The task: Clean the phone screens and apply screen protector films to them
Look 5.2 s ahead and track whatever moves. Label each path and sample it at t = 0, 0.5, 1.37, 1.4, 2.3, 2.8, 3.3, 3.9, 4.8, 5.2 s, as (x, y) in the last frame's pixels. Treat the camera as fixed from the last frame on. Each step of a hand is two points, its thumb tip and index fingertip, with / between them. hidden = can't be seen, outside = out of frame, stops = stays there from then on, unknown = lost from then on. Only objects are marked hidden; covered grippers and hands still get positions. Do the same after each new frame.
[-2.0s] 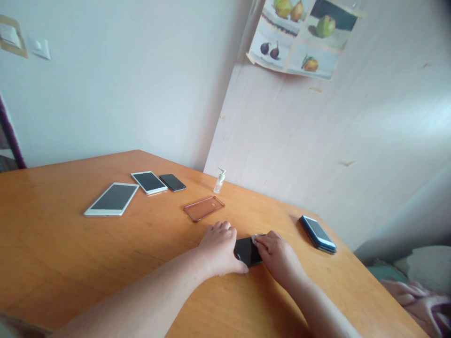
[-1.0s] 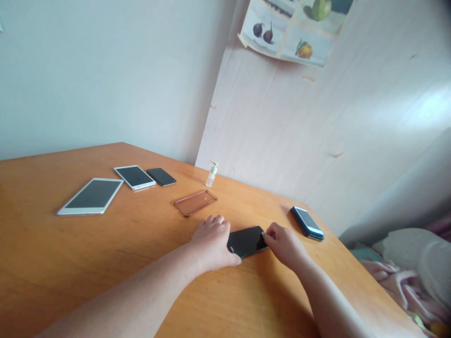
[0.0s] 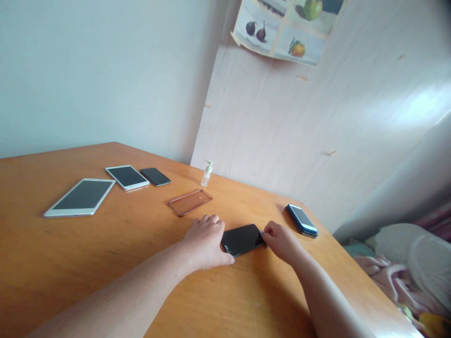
small white cleaning wipe: (262, 236) (252, 234) hidden hidden hidden hidden hidden hidden hidden hidden
left hand: (232, 261)/(223, 239) (229, 257)/(222, 239) (231, 256)/(226, 228) (231, 256)/(226, 227) (230, 255)/(225, 234) (228, 252)/(227, 222) (231, 255)/(228, 227) (231, 256)/(227, 223) (233, 256)/(228, 228) (234, 251)/(228, 230)
right hand: (265, 235)/(266, 238) (257, 238)/(254, 240) (236, 248)/(223, 236) (236, 247)/(223, 235) (233, 246)/(225, 231) (229, 251)/(218, 235) (235, 247)/(228, 232) (238, 241)/(229, 230) (239, 249)/(227, 235) (242, 246)/(235, 232)

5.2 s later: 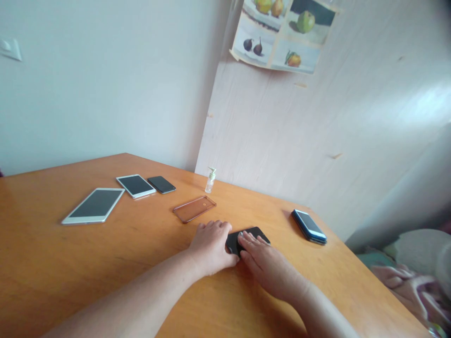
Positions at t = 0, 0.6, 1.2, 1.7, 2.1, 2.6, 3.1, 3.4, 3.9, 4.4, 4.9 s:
small white cleaning wipe: hidden hidden (237, 254) (250, 237) (256, 229) (264, 237) (265, 241) (263, 251) (252, 264) (250, 266) hidden
right hand: (245, 253)/(239, 238) (250, 259)/(240, 245) (250, 266)/(235, 255) (249, 254)/(240, 249) (258, 234)/(253, 226) (266, 241)/(260, 239) (267, 242)/(265, 249) (269, 249)/(270, 256) (258, 257)/(259, 270) (258, 261)/(255, 263) (252, 245)/(244, 246)

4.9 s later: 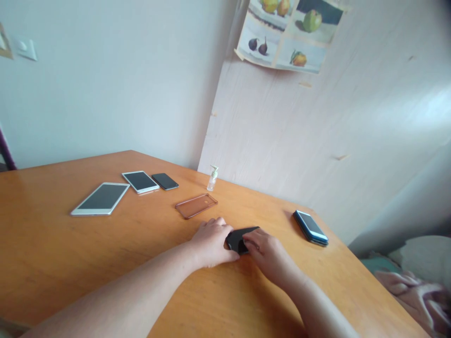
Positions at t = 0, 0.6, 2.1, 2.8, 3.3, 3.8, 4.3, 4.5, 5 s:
left hand: (238, 258)/(233, 239) (236, 255)/(233, 227) (235, 253)/(230, 216) (238, 259)/(230, 213) (238, 259)/(231, 215) (236, 256)/(232, 219) (233, 254)/(233, 226) (232, 253)/(234, 227) (228, 252)/(233, 228)
right hand: (252, 243)/(244, 243) (244, 243)/(237, 232) (238, 240)/(232, 229) (250, 234)/(246, 226) (252, 237)/(247, 228) (250, 245)/(246, 232) (247, 268)/(246, 238) (257, 262)/(260, 236) (256, 253)/(256, 245)

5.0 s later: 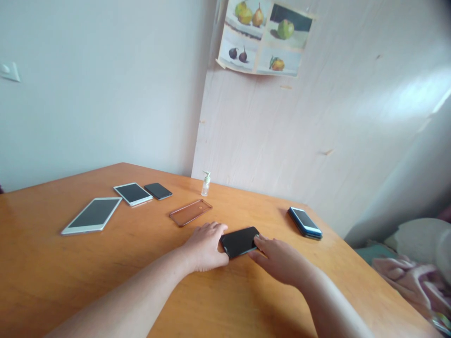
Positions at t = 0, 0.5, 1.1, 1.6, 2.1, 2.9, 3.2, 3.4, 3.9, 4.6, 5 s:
black smartphone with white sticker: (240, 242) (241, 242) (240, 242) (239, 241) (236, 239) (236, 273) (222, 310) stops
small white cleaning wipe: hidden hidden hidden hidden hidden (266, 264) (261, 290) (259, 289) (268, 277) (249, 284) (197, 301)
left hand: (224, 256)/(228, 232) (224, 256)/(228, 232) (227, 258)/(228, 233) (235, 262)/(228, 234) (229, 249)/(225, 232) (213, 277)/(202, 279) (190, 314)/(187, 311) (187, 321)/(186, 314) (187, 317)/(190, 298) (187, 318)/(188, 310) (185, 318)/(188, 308)
right hand: (251, 254)/(251, 246) (248, 254)/(246, 246) (245, 248)/(241, 242) (258, 236)/(253, 239) (259, 232)/(254, 229) (269, 262)/(262, 267) (262, 289)/(256, 286) (261, 288)/(254, 282) (271, 282)/(270, 261) (251, 283)/(249, 278) (201, 302)/(200, 294)

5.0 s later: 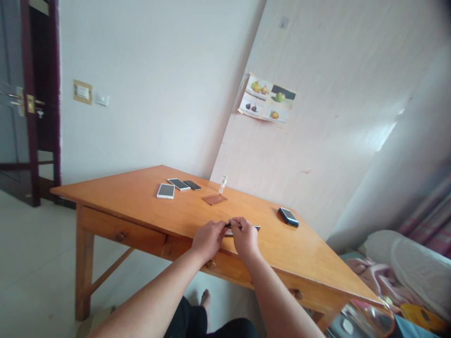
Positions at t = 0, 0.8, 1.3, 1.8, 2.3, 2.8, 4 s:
small white cleaning wipe: (231, 223) (243, 223) (229, 224) (256, 224) (243, 222) (227, 222) (244, 222)
right hand: (234, 221)/(231, 223) (244, 222)/(241, 224) (233, 222)/(229, 224) (256, 220)/(254, 224) (246, 220)/(242, 222) (231, 220)/(227, 223) (246, 220)/(243, 223)

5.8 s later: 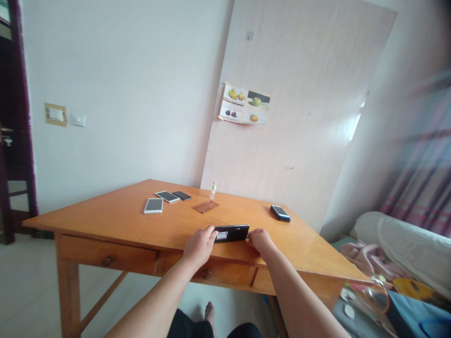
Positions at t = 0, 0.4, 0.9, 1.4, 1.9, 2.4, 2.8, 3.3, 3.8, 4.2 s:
small white cleaning wipe: hidden (234, 227) (240, 225) (221, 228) (250, 227) (247, 233) (243, 235) stops
left hand: (216, 232)/(214, 237) (216, 233)/(214, 236) (217, 233)/(214, 236) (216, 233)/(215, 236) (217, 232)/(214, 237) (214, 233)/(213, 227) (215, 235)/(214, 231) (217, 235)/(215, 230) (223, 249)/(218, 232) (224, 250)/(217, 238)

